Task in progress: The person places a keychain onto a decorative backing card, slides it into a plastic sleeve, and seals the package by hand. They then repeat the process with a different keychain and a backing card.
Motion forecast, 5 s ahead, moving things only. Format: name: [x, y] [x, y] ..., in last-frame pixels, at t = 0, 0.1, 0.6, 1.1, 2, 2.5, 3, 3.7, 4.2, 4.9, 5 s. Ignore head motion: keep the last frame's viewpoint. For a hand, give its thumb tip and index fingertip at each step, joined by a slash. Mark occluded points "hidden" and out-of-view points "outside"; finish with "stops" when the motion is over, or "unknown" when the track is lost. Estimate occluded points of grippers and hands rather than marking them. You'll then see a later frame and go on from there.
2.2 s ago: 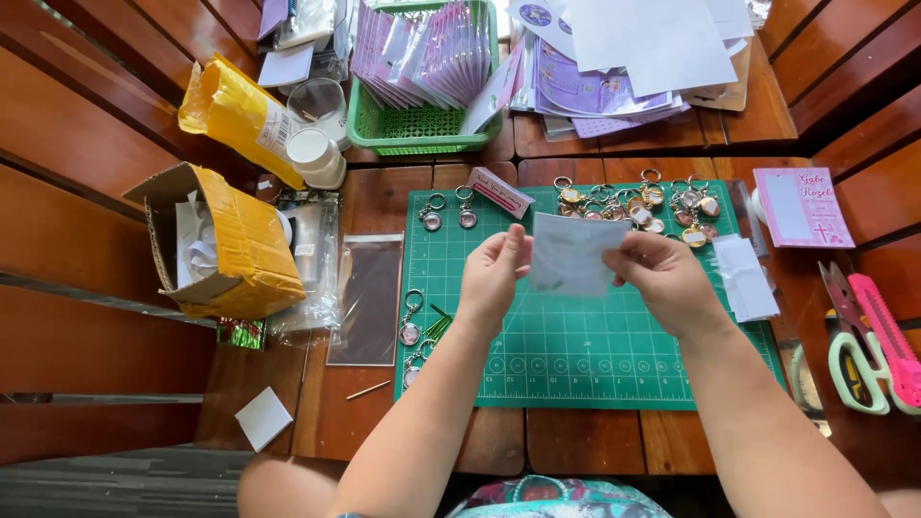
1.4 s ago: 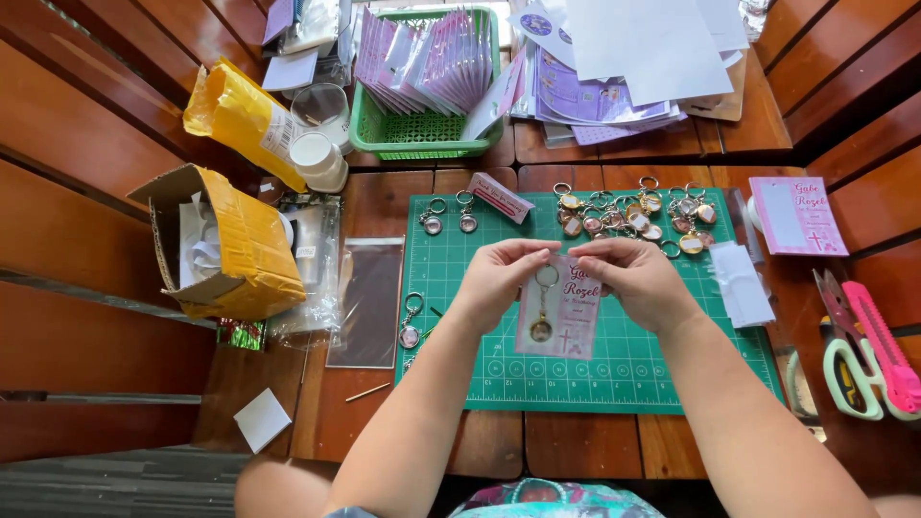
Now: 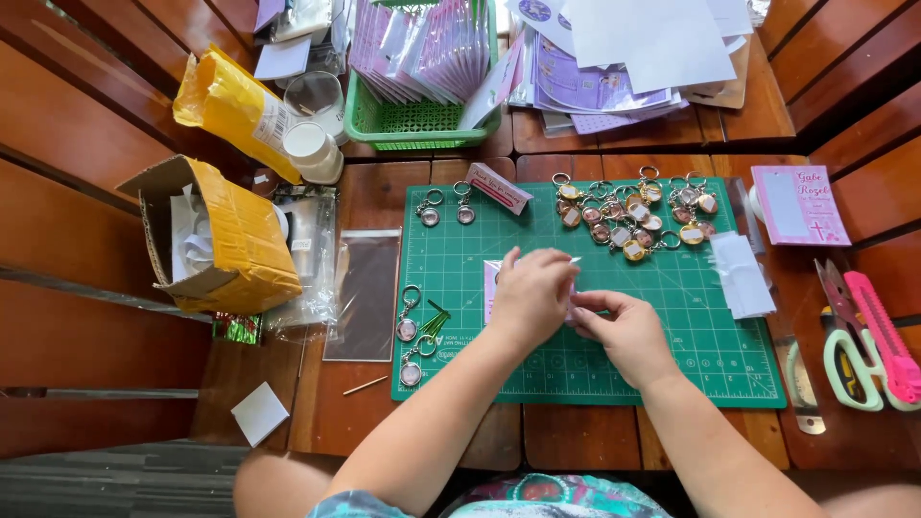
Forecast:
folded pink thank-you header card: [498, 187] [498, 187] [498, 187] [491, 189] [490, 187] [537, 202] [555, 269] [574, 285] stops
left hand: [571, 281]/[577, 273] [568, 297]/[577, 283] [590, 323]/[583, 285] [586, 321]/[580, 284] [583, 320]/[579, 283] [521, 261]/[536, 254] [572, 243]/[560, 238] [568, 253]/[569, 249] [569, 259]/[568, 252] stops
right hand: [571, 311]/[571, 296] [569, 317]/[566, 306] [539, 202]/[535, 197] [532, 210]/[477, 161] [535, 215]/[477, 155] [548, 260]/[541, 152] [568, 241]/[566, 228] [570, 251]/[570, 247] stops

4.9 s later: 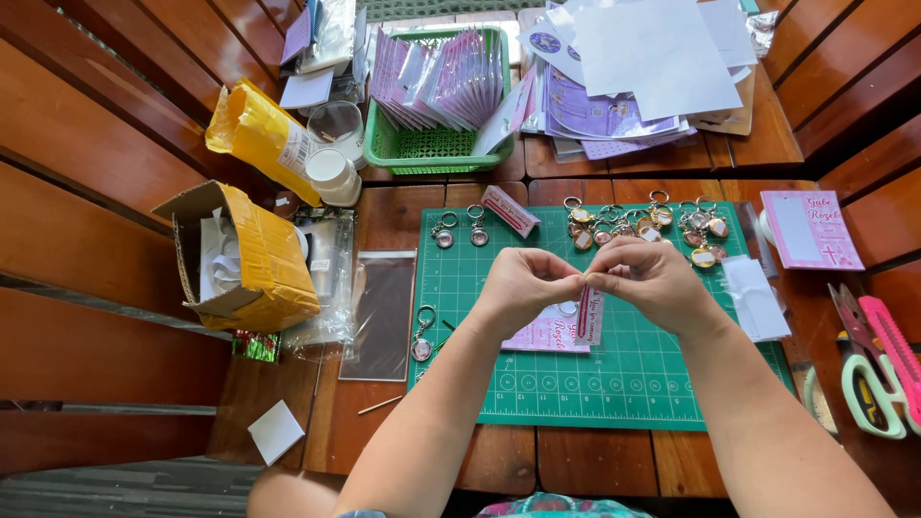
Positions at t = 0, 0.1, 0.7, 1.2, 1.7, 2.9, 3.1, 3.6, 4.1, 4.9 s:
folded pink thank-you header card: [590, 311] [590, 311] [592, 311] [594, 312] [598, 283] [581, 289] [568, 282] [602, 290] [663, 275] [624, 312]
left hand: [585, 286]/[582, 278] [586, 287]/[581, 278] [584, 288]/[581, 280] [584, 289]/[583, 283] [573, 263]/[573, 261] [556, 260]/[563, 268] [565, 266]/[567, 268] [569, 258]/[582, 283] [580, 333]/[583, 314] [589, 339]/[590, 297]
right hand: [587, 282]/[588, 277] [587, 281]/[587, 277] [585, 283]/[585, 277] [586, 284]/[587, 279] [579, 264]/[588, 257] [614, 252]/[610, 257] [644, 246]/[600, 243] [618, 287]/[623, 272] [672, 270]/[691, 234] [614, 308]/[610, 288]

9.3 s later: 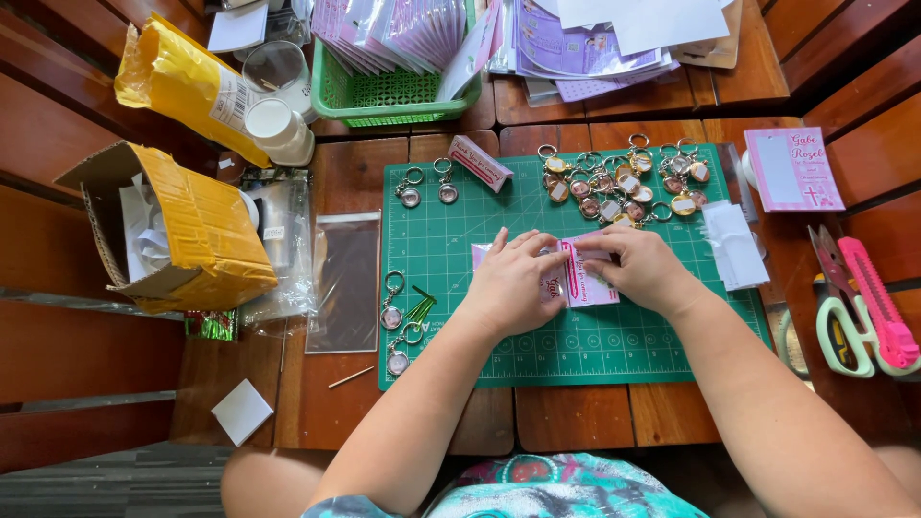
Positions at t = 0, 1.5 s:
left hand: [565, 303]/[570, 256] [569, 263]/[566, 250]

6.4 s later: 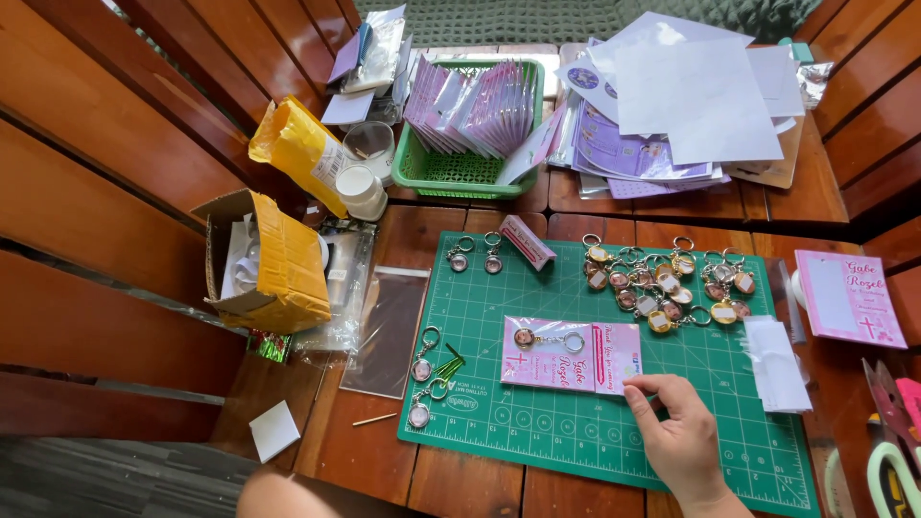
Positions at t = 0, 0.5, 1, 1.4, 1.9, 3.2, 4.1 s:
pink keychain card in clear plastic sleeve: [553, 354] [553, 354] [553, 354] [544, 350] [524, 346] [537, 347] [535, 349]
folded pink thank-you header card: [617, 358] [617, 358] [617, 358] [604, 355] [588, 371] [599, 352] [600, 355]
white adhesive backing strip: hidden hidden hidden hidden hidden [607, 345] [770, 358]
right hand: [629, 394]/[626, 385] [631, 391]/[633, 378] [610, 403]/[622, 365] [615, 389]/[615, 374] [580, 387]/[587, 361] [608, 366]/[612, 358] [805, 368]/[801, 361]

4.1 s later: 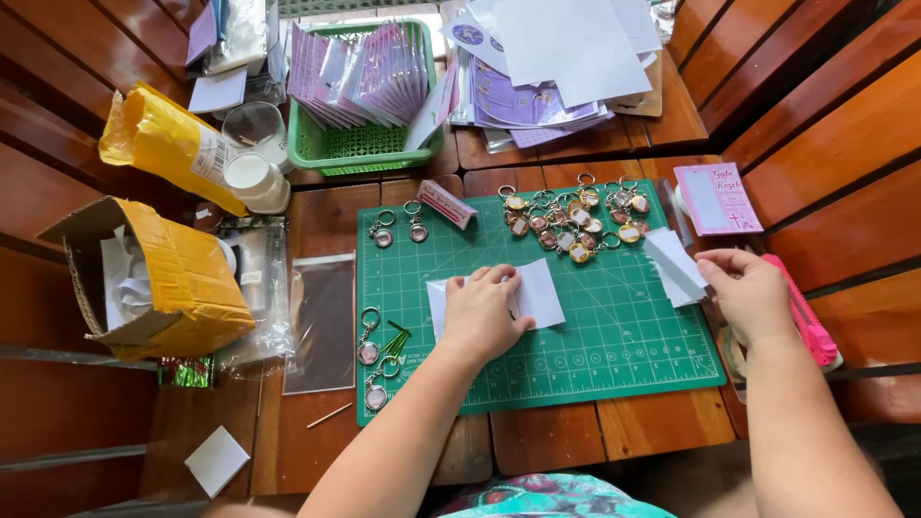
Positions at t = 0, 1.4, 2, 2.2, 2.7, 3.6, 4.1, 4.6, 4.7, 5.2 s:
left hand: [533, 325]/[518, 281] [528, 328]/[519, 284] [510, 304]/[519, 280] [519, 287]/[518, 282] [536, 299]/[511, 276] [536, 274]/[510, 259] [537, 309]/[511, 264] [532, 270]/[511, 260] [532, 269]/[511, 259] [527, 258]/[507, 252]
right hand: [700, 265]/[696, 260] [546, 294]/[539, 275] [530, 303]/[524, 296] [533, 305]/[523, 298] [530, 332]/[525, 319] [529, 345]/[521, 329] [528, 345]/[521, 329] [520, 305]/[515, 294] [516, 304]/[513, 293] [539, 346]/[535, 339]

